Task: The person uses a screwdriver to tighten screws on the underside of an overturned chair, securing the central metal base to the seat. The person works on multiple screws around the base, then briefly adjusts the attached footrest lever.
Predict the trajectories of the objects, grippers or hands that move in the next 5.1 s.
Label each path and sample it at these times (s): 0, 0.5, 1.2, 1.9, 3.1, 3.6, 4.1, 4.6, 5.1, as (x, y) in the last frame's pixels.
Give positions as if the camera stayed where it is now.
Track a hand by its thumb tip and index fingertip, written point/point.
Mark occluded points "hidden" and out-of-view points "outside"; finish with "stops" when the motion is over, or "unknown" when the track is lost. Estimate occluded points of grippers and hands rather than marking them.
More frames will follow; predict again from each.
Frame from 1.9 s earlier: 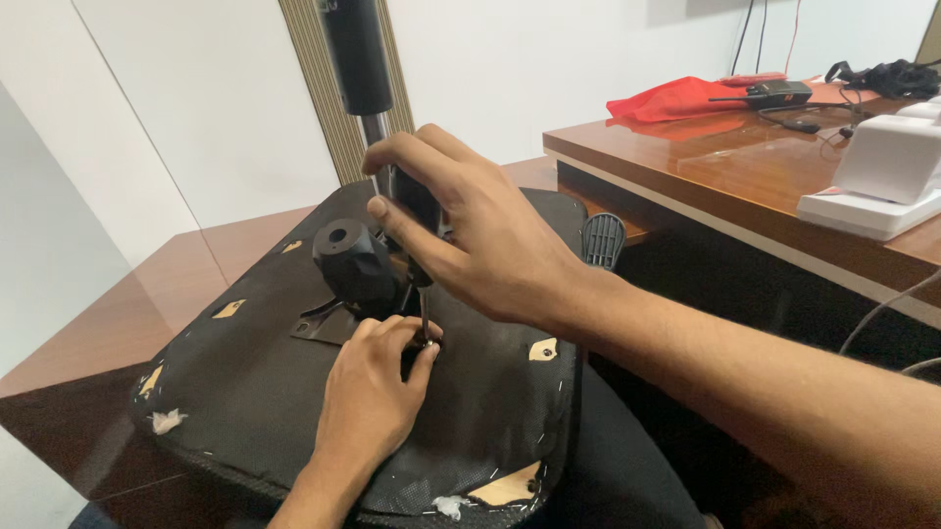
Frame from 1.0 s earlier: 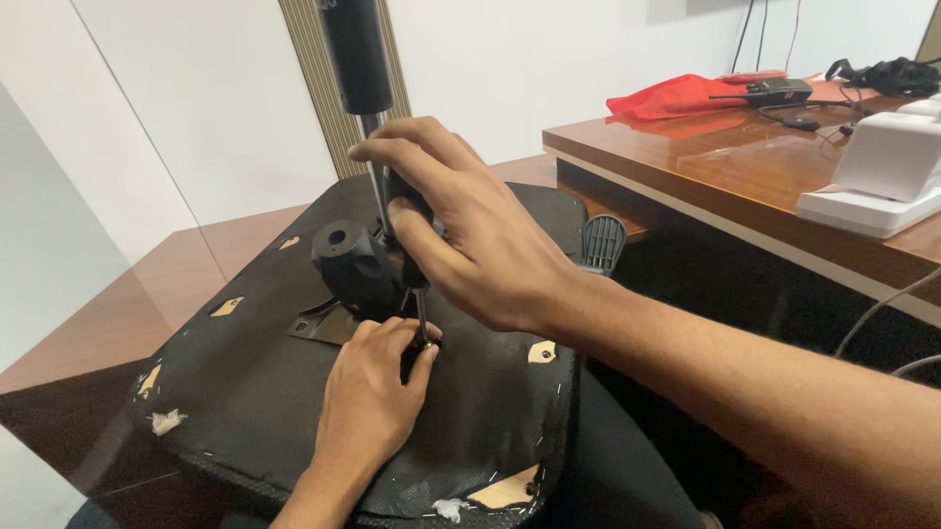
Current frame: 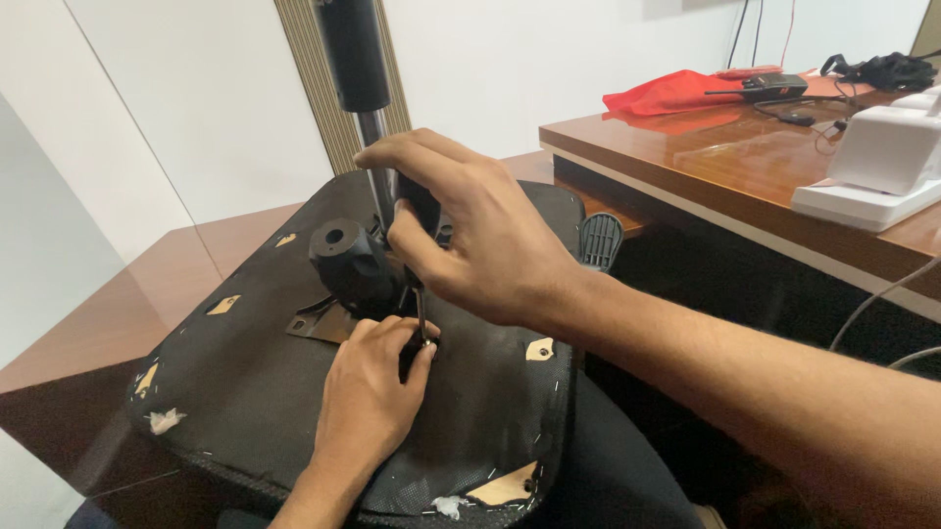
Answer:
right hand: (407, 217)/(372, 165) (392, 206)/(379, 191) (370, 221)/(371, 193) (376, 215)/(389, 206) (412, 212)/(367, 140) (382, 206)/(390, 201) (391, 215)/(377, 182) (417, 207)/(372, 149) (391, 202)/(396, 206)

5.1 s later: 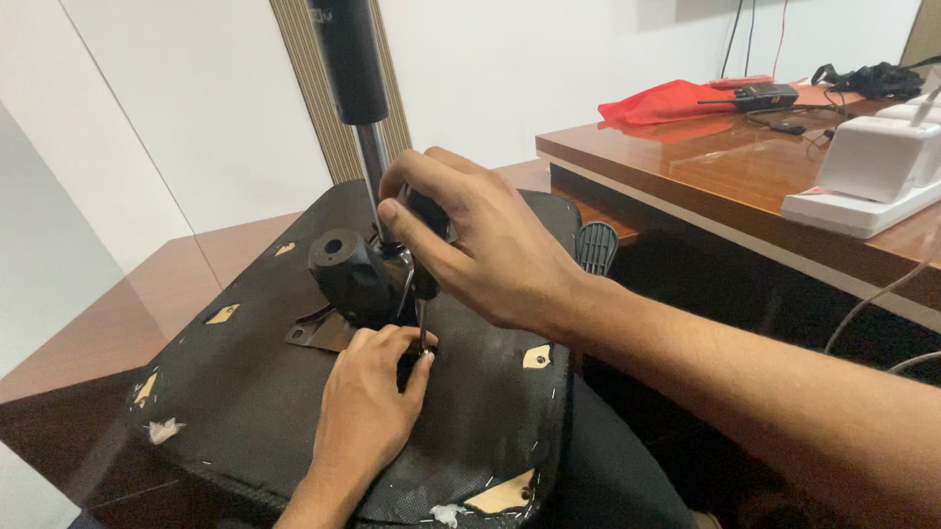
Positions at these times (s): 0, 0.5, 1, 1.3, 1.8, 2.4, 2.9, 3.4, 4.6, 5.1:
right hand: (388, 213)/(393, 216) (400, 206)/(377, 168) (421, 221)/(377, 174) (400, 215)/(370, 161) (413, 218)/(371, 151) (384, 222)/(396, 216) (398, 213)/(377, 179) (419, 214)/(390, 197) (409, 217)/(380, 165) (409, 209)/(381, 165)

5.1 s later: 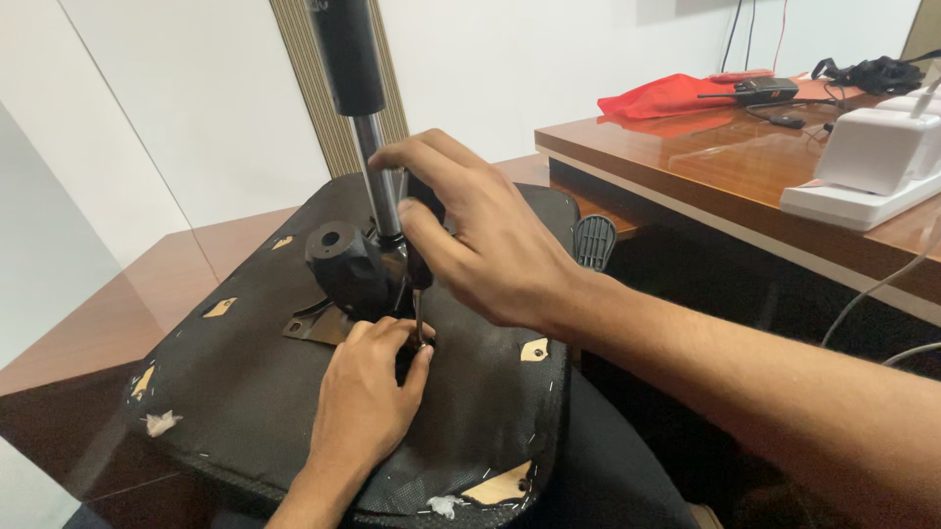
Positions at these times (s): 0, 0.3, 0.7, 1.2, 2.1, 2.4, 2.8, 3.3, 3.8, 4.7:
right hand: (404, 201)/(376, 158) (400, 206)/(373, 154) (378, 211)/(391, 202) (404, 210)/(378, 165) (415, 200)/(390, 163) (379, 200)/(387, 193) (415, 179)/(385, 128) (413, 193)/(374, 162) (401, 202)/(366, 165) (397, 189)/(375, 164)

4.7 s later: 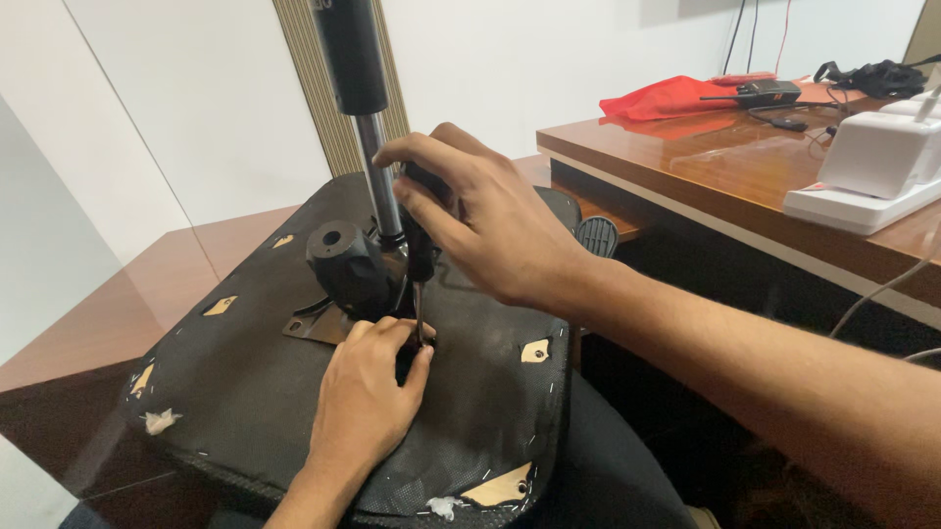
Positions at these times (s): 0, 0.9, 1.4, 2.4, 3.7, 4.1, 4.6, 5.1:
right hand: (399, 187)/(378, 162) (387, 206)/(403, 211) (399, 204)/(371, 164) (417, 212)/(405, 204) (385, 210)/(393, 219) (413, 209)/(373, 177) (384, 216)/(398, 220) (416, 213)/(369, 164)

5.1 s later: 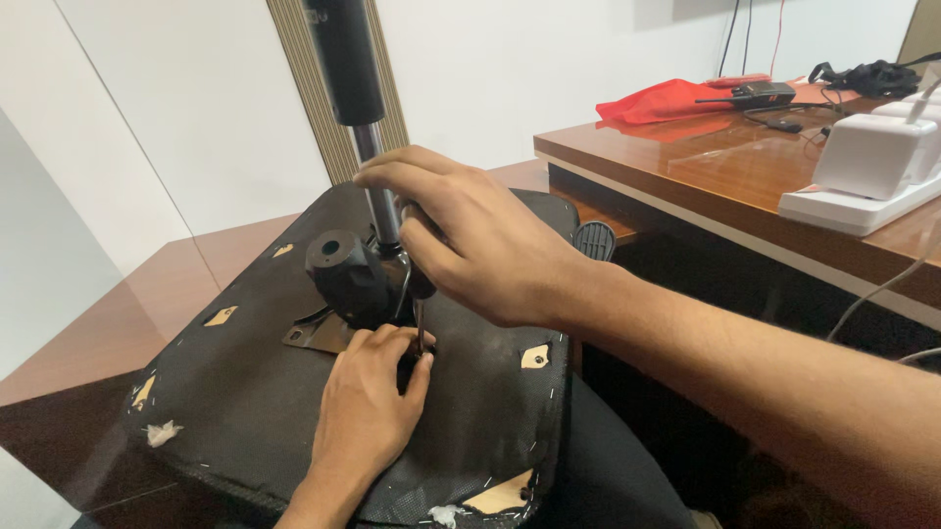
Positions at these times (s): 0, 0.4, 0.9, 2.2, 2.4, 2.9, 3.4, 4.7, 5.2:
right hand: (412, 222)/(365, 174) (375, 220)/(391, 226) (413, 215)/(378, 176) (381, 218)/(390, 221) (389, 210)/(385, 209) (391, 210)/(382, 193) (420, 220)/(379, 162) (389, 227)/(398, 226) (422, 215)/(387, 166)

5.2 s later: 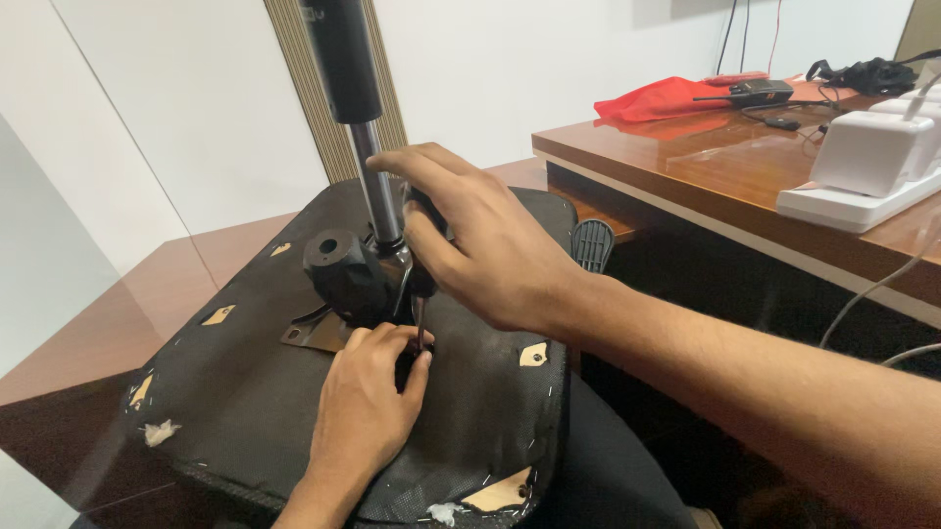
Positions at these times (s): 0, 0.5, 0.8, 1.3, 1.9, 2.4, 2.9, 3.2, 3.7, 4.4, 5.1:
right hand: (418, 213)/(383, 165) (382, 216)/(391, 214) (425, 214)/(390, 164) (385, 218)/(394, 222) (394, 222)/(382, 208) (421, 221)/(381, 183) (384, 224)/(394, 228) (419, 227)/(373, 178) (375, 232)/(389, 229) (384, 219)/(391, 215) (393, 211)/(378, 200)

